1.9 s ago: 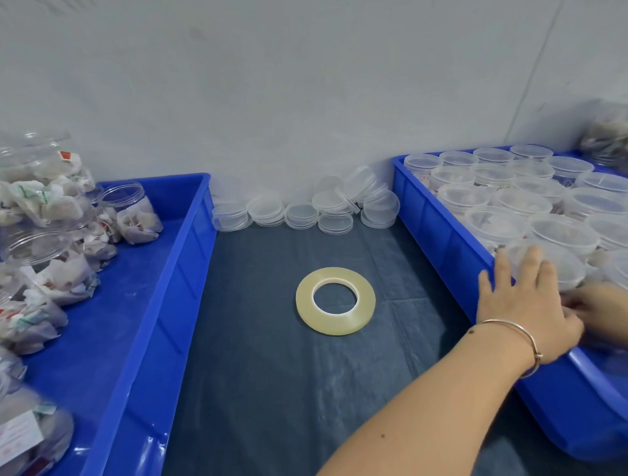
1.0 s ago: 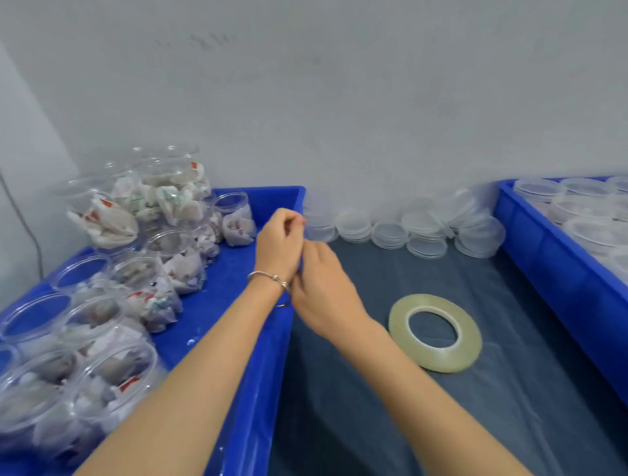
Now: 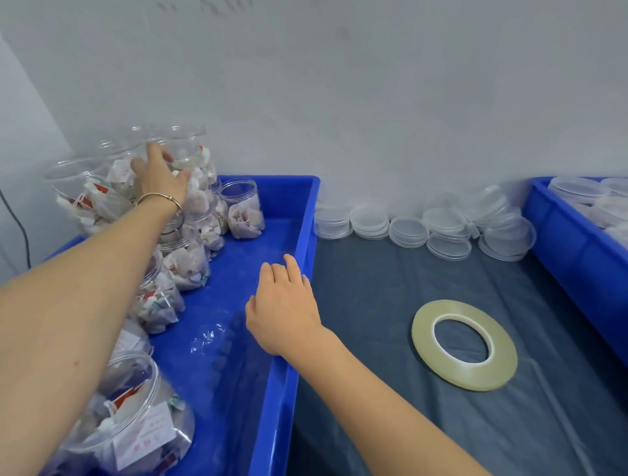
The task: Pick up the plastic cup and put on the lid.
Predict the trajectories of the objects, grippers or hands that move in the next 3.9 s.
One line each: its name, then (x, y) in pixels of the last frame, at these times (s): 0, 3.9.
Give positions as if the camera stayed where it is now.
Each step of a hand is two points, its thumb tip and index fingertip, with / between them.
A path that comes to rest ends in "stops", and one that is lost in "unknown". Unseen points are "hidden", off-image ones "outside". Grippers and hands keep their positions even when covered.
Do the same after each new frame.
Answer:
clear plastic cup of sachets: (184, 182) (418, 378)
round translucent lid: (333, 215) (343, 227)
left hand: (188, 172)/(169, 159) (374, 265)/(369, 248)
right hand: (253, 296)/(269, 263) (415, 425)/(432, 333)

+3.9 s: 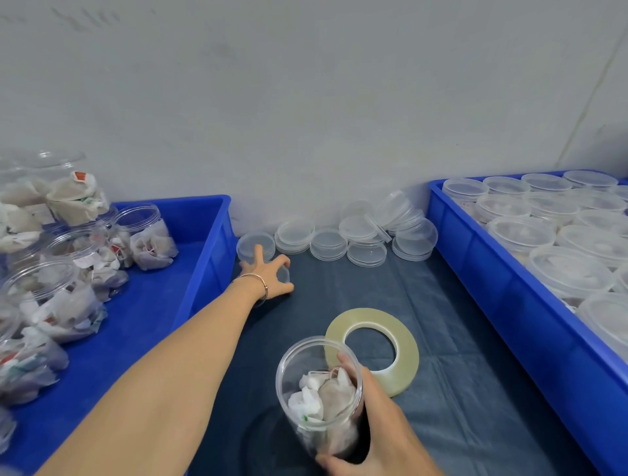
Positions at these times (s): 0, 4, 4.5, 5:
clear plastic cup of sachets: (322, 400) hidden hidden (338, 376)
round translucent lid: (256, 246) (340, 385) (339, 378) (337, 348)
right hand: (315, 456)/(328, 352) (301, 427)/(285, 366) (309, 401)/(310, 366) (382, 331)/(383, 301)

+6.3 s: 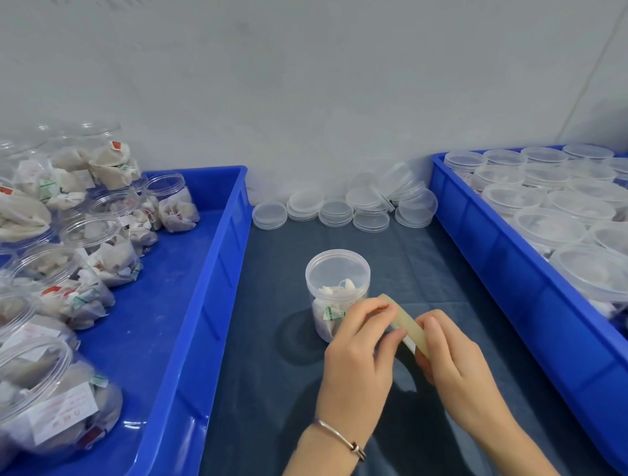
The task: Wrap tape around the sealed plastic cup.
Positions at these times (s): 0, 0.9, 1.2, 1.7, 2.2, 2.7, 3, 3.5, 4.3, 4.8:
yellowish tape roll: (406, 328) (391, 334) (390, 342) (440, 320) (432, 273) (421, 283) (415, 285) (409, 290) (407, 291) (404, 289)
left hand: (393, 324)/(394, 307) (411, 347)/(385, 343) (388, 343)/(374, 344) (356, 308)/(346, 323) (314, 310)/(308, 316) (311, 307)/(305, 313) (311, 305)/(304, 314) (312, 303)/(305, 313) (316, 294)/(305, 292) (307, 279)/(313, 256)
right hand: (424, 320)/(414, 349) (406, 346)/(396, 354) (403, 350)/(396, 360) (415, 331)/(418, 272) (377, 300)/(369, 263) (380, 306)/(360, 257) (377, 305)/(355, 260) (373, 299)/(359, 258) (367, 294)/(357, 258) (364, 291)/(354, 257)

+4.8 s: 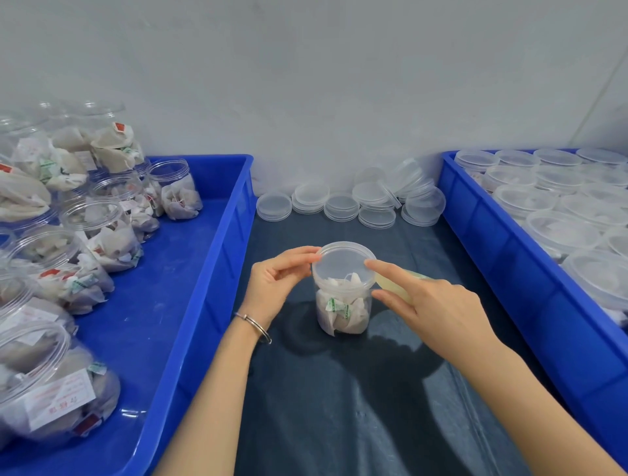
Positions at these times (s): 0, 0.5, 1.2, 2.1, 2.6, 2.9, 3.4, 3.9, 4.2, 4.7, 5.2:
clear plastic cup of sachets: (343, 292) (344, 292) (345, 290) (339, 289) (345, 312) (342, 313) (337, 310) (333, 306) (328, 306) stops
round translucent lid: (344, 265) (346, 267) (344, 266) (339, 264) (346, 281) (344, 282) (334, 274) (332, 273) (325, 275) stops
yellowish tape roll: (414, 288) (425, 306) (441, 236) (389, 234) (421, 253) (441, 252) (393, 244) (401, 242) (385, 244) (390, 246) (390, 251)
left hand: (313, 273)/(319, 250) (368, 305)/(339, 264) (363, 309)/(339, 267) (351, 307)/(324, 235) (374, 316)/(361, 255) (352, 323)/(369, 265) (382, 313)/(366, 273) (355, 292)/(346, 260) (358, 284)/(348, 264) (363, 271)/(350, 260) (361, 272)/(351, 265)
right hand: (372, 288)/(363, 253) (414, 299)/(410, 280) (416, 248)/(446, 259) (378, 251)/(393, 257) (410, 278)/(430, 273) (442, 271)/(454, 272) (373, 263)/(396, 265) (380, 261)/(401, 261) (365, 261)/(387, 262) (366, 263)/(391, 265) (364, 266)/(386, 268)

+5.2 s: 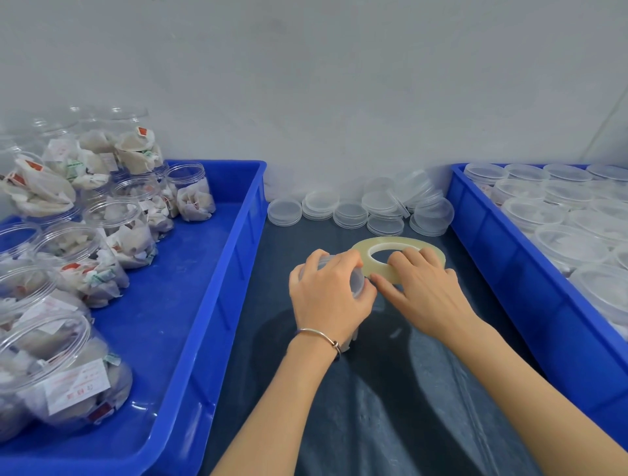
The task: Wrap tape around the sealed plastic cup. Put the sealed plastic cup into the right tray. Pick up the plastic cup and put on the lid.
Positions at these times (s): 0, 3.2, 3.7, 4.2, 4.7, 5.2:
clear plastic cup of sachets: (336, 304) outside hidden hidden hidden hidden
round translucent lid: (334, 277) outside hidden hidden hidden hidden
yellowish tape roll: (397, 258) (396, 297) stops
clear plastic cup of sachets: (122, 234) (122, 234) (122, 234) (121, 235) (168, 194) (331, 302)
left hand: (369, 277)/(360, 270) (507, 287)/(507, 310) (211, 201)/(219, 206) (140, 233)/(127, 224) (163, 166)/(171, 171) (364, 279)/(352, 280)
right hand: (372, 272)/(393, 275) outside/(605, 298) (198, 257)/(203, 218) (176, 279)/(184, 240) (182, 263)/(211, 210) (304, 327)/(333, 295)

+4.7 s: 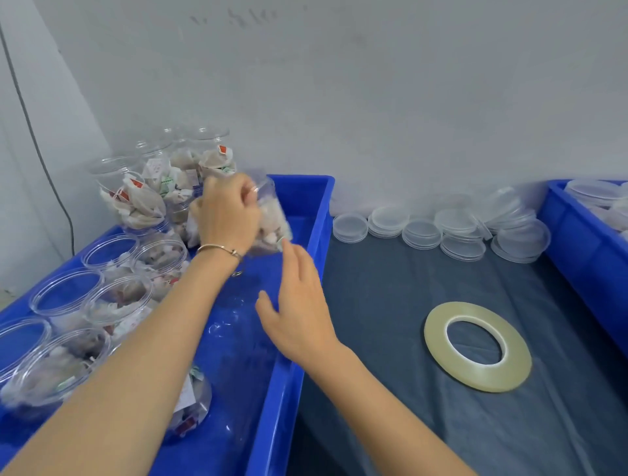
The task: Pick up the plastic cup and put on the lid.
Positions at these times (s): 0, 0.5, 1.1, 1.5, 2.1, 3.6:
clear plastic cup of sachets: (257, 216) (427, 343) (451, 326) (454, 319) (454, 318) (467, 346)
round translucent lid: (462, 245) (462, 245) (462, 245) (462, 245) (463, 254) (484, 327)
left hand: (253, 188)/(259, 192) (466, 320)/(448, 318) (494, 336)/(431, 272) (494, 364)/(438, 298) (492, 360)/(438, 298) (491, 393)/(471, 333)
right hand: (267, 285)/(295, 232) (393, 367)/(422, 332) (520, 311)/(510, 295) (504, 287)/(516, 257) (456, 258)/(465, 265) (475, 371)/(456, 317)

